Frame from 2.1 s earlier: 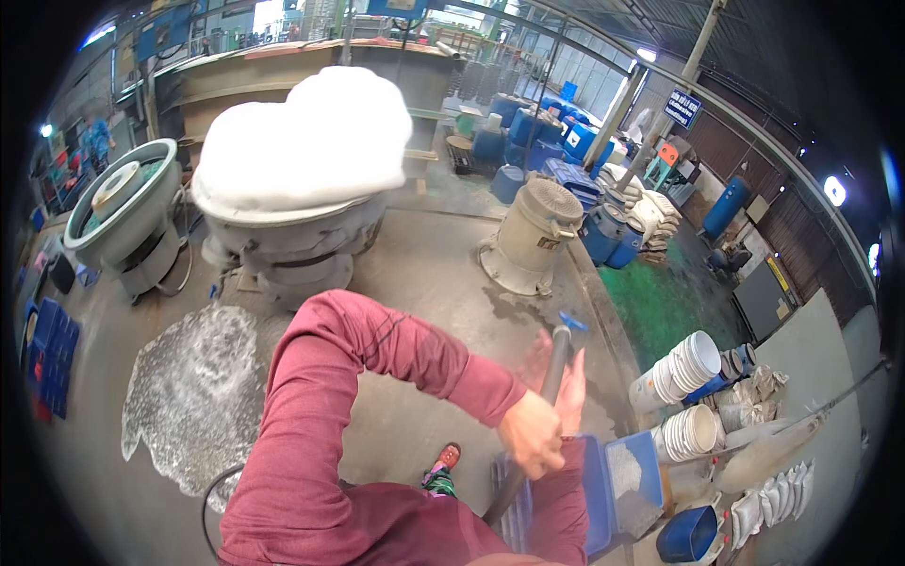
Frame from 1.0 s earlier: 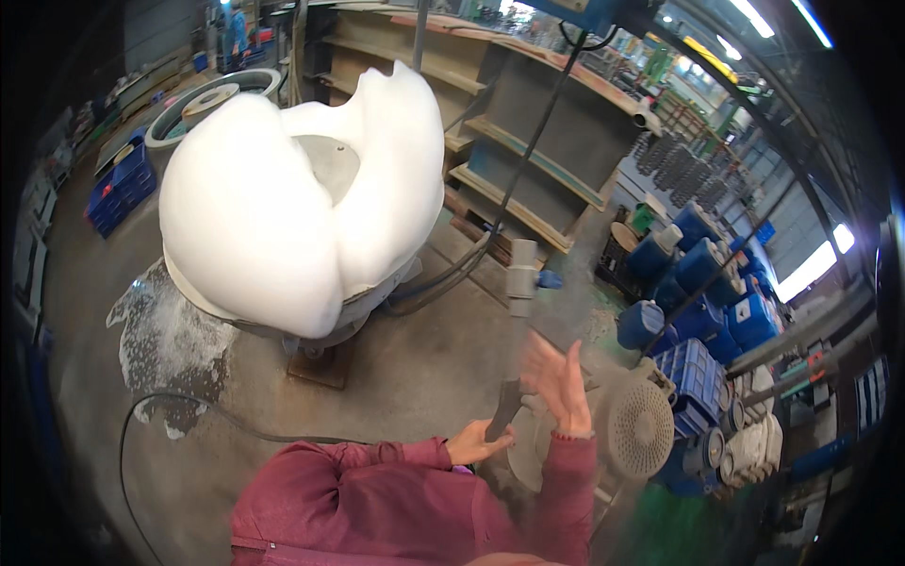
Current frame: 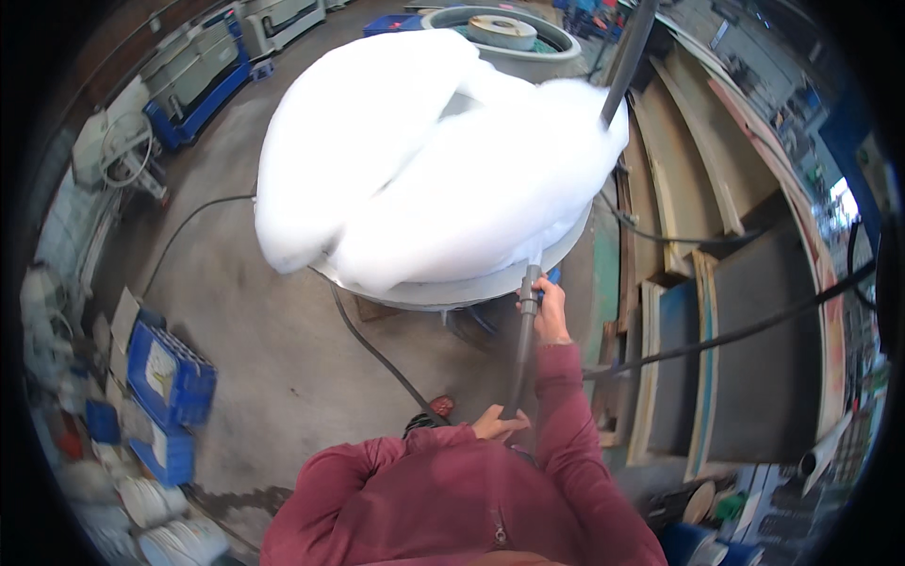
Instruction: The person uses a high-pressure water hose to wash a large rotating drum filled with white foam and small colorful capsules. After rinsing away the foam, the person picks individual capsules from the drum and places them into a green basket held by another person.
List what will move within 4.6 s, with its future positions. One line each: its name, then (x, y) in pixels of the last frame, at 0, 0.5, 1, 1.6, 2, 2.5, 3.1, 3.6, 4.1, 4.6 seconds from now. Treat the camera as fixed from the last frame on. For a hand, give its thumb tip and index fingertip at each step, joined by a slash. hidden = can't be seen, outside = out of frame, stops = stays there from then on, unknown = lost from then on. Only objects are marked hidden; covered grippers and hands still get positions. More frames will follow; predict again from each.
black water hose with grey nozzle and blue valve: (526, 334) (561, 353) (564, 341) (554, 334) (524, 348) (479, 368) (484, 349) (527, 342) (501, 325) (476, 339)
left hand: (524, 423)/(525, 426) (593, 421)/(580, 438) (592, 412)/(576, 428) (579, 414)/(565, 424) (551, 425)/(538, 438) (526, 434)/(513, 447) (525, 423)/(513, 436) (543, 414)/(535, 426) (526, 396)/(527, 402) (529, 405)/(523, 413)
right hand: (535, 284)/(533, 273) (549, 309)/(534, 292) (555, 286)/(546, 250) (551, 280)/(545, 267) (515, 293)/(509, 261) (462, 307)/(458, 293) (464, 293)/(460, 258) (522, 287)/(518, 278) (494, 274)/(496, 278) (450, 286)/(447, 279)

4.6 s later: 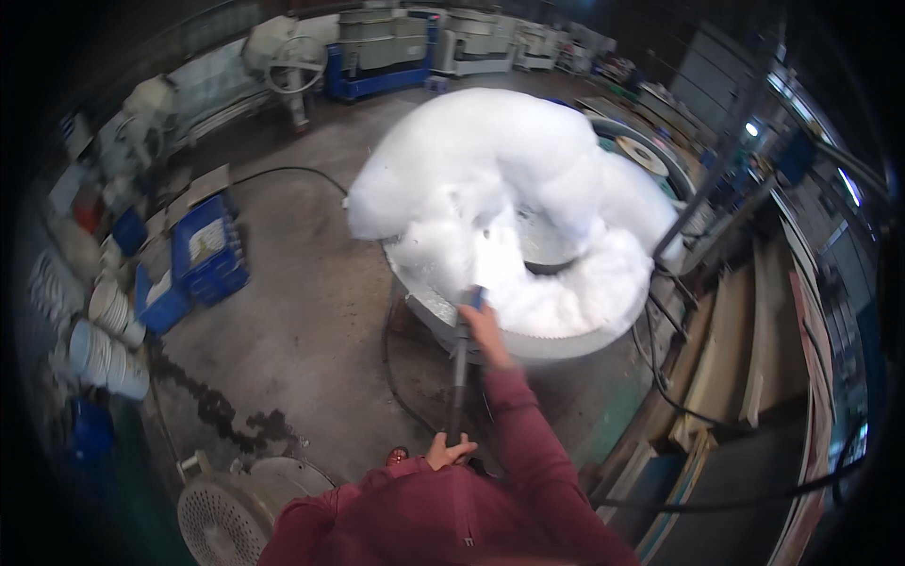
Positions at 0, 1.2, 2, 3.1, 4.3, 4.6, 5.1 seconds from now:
black water hose with grey nozzle and blue valve: (461, 361) (520, 304) (596, 329) (458, 289) (465, 264) (415, 276) (443, 279)
left hand: (470, 442)/(462, 446) (517, 391)/(499, 406) (589, 409)/(568, 418) (477, 373)/(466, 386) (459, 349)/(454, 337) (445, 359)/(434, 356) (454, 368)/(443, 363)
right hand: (467, 310)/(468, 307) (536, 247)/(535, 249) (609, 279)/(604, 275) (460, 236)/(459, 236) (473, 221)/(470, 225) (411, 227)/(406, 233) (448, 221)/(445, 226)

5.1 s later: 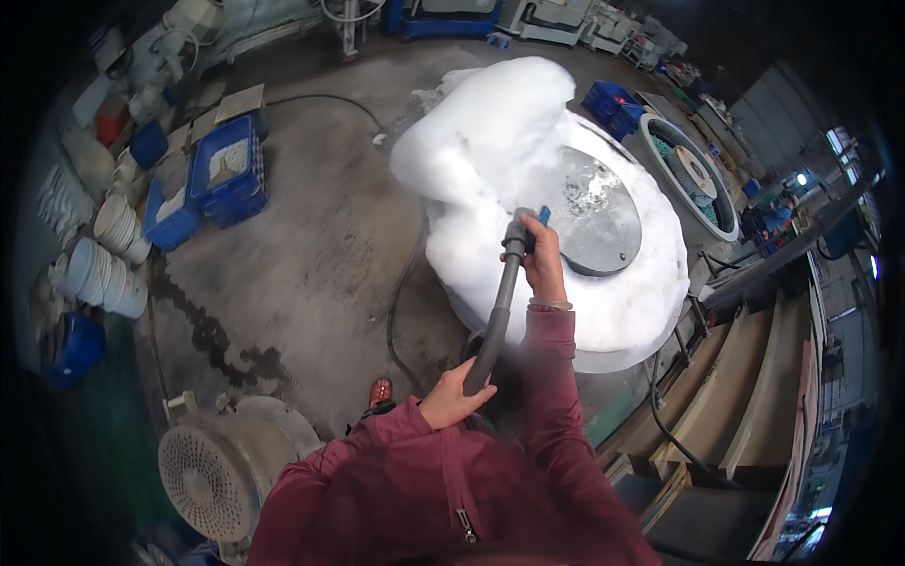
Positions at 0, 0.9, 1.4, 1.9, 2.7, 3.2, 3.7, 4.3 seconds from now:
black water hose with grey nozzle and blue valve: (506, 286) (470, 258) (479, 249) (451, 253) (498, 358) (438, 310) (492, 382) (486, 363)
left hand: (496, 389)/(485, 380) (468, 362)/(457, 355) (473, 352)/(461, 346) (464, 357)/(454, 351) (433, 412)/(438, 396) (413, 408)/(409, 398) (457, 473)/(450, 463) (458, 452)/(461, 430)
right hand: (525, 218)/(519, 220) (484, 200)/(479, 204) (493, 191)/(488, 197) (458, 195)/(454, 200) (542, 332)/(533, 330) (473, 255)/(466, 258) (535, 318)/(525, 317) (517, 308)/(515, 310)

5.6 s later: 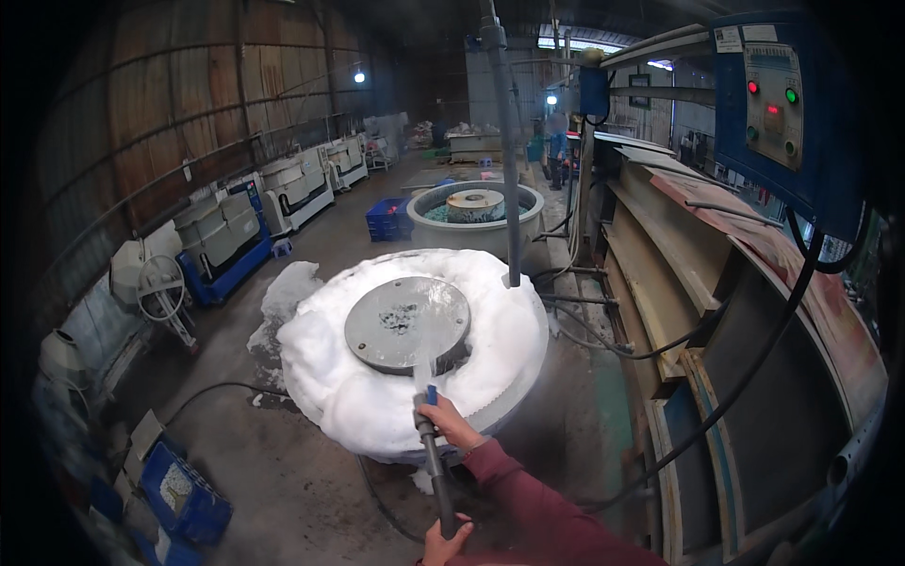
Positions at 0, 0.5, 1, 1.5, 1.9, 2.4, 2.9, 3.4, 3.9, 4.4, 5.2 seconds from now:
black water hose with grey nozzle and blue valve: (433, 457) (449, 471) (452, 473) (450, 476) (401, 475) (424, 508) (371, 494) (294, 477) (281, 458) (275, 420) (249, 375)
left hand: (472, 522)/(467, 517) (490, 533)/(483, 530) (488, 533)/(483, 532) (484, 538)/(478, 533) (462, 532)/(456, 528) (471, 563)/(467, 559) (407, 550)/(403, 545) (312, 537)/(314, 532) (287, 516)/(286, 499) (273, 474)/(272, 458) (232, 419)/(233, 414)
right hand: (422, 407)/(421, 408) (435, 425)/(435, 427) (438, 427)/(438, 431) (437, 428)/(434, 436) (379, 430)/(380, 432) (403, 470)/(403, 470) (353, 448)/(357, 447) (289, 432)/(294, 435) (283, 419)/(287, 421) (279, 380)/(284, 384) (267, 345)/(269, 349)

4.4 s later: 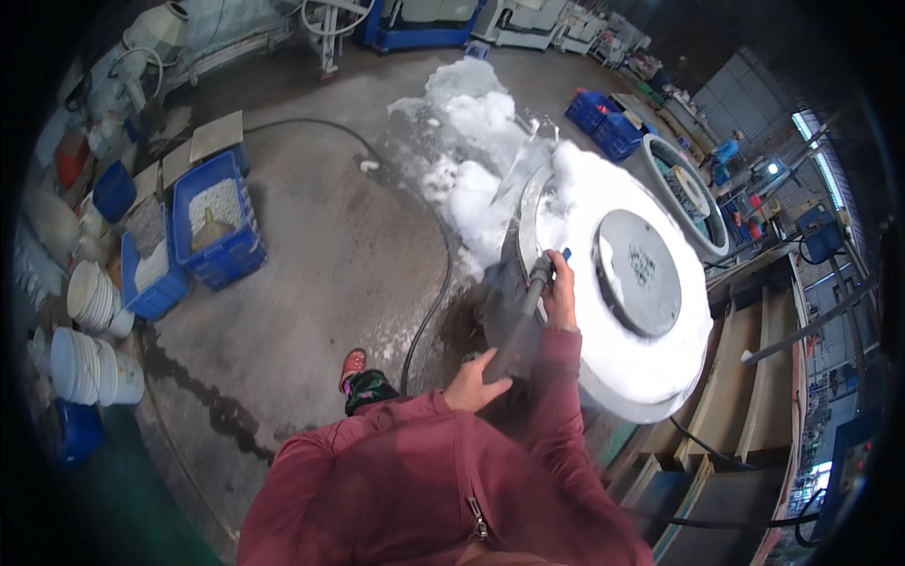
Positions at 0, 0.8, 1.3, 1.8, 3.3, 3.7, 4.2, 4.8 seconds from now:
black water hose with grey nozzle and blue valve: (532, 301) (502, 201) (507, 220) (507, 225) (654, 476) (681, 462) (689, 449) (679, 441)
left hand: (509, 382)/(511, 355) (458, 251)/(462, 243) (454, 259)/(459, 248) (448, 267)/(454, 258) (628, 540)/(633, 531) (661, 526)/(662, 519) (671, 503)/(675, 490) (669, 496)/(670, 488)
right hand: (553, 251)/(545, 253) (535, 181)/(531, 185) (545, 201)/(541, 206) (545, 211)/(543, 217) (672, 441)/(666, 428) (696, 432)/(690, 418) (706, 416)/(702, 398) (690, 410)/(684, 396)

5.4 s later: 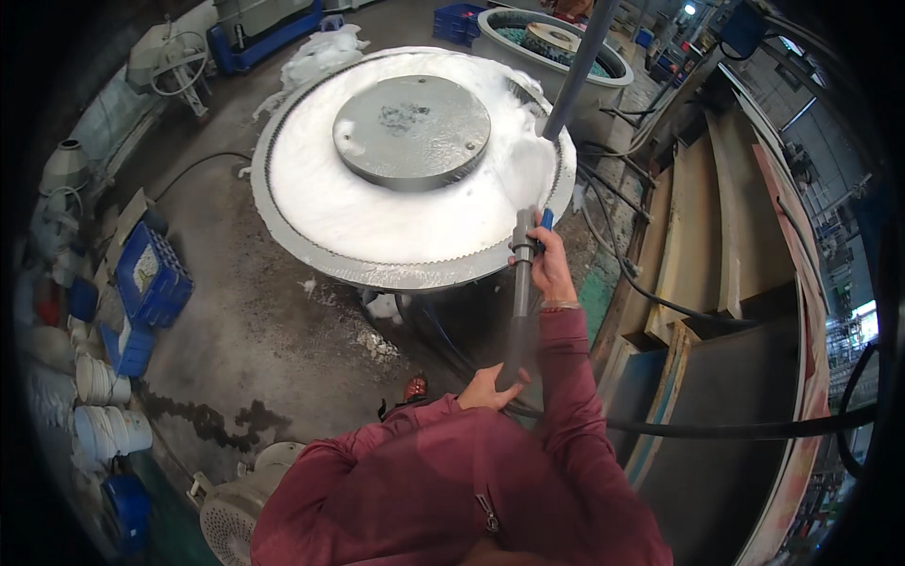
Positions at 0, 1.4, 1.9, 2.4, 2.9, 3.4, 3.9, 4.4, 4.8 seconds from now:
black water hose with grey nozzle and blue valve: (522, 287) (544, 245) (539, 217) (497, 184) (456, 193) (439, 265) (366, 314) (280, 305) (259, 243)
left hand: (523, 385)/(526, 377) (553, 342)/(554, 333) (563, 294)/(558, 280) (533, 271)/(531, 260) (506, 277)/(503, 268) (488, 344)/(484, 337) (405, 393)/(401, 384) (309, 381)/(308, 372) (289, 340)/(288, 328)
right hand: (533, 233)/(530, 212) (554, 198)/(548, 180) (533, 173)/(524, 160) (488, 137)/(482, 124) (439, 143)/(431, 135) (423, 213)/(411, 203) (350, 262)/(350, 257) (271, 249)/(275, 249) (262, 189)/(264, 190)

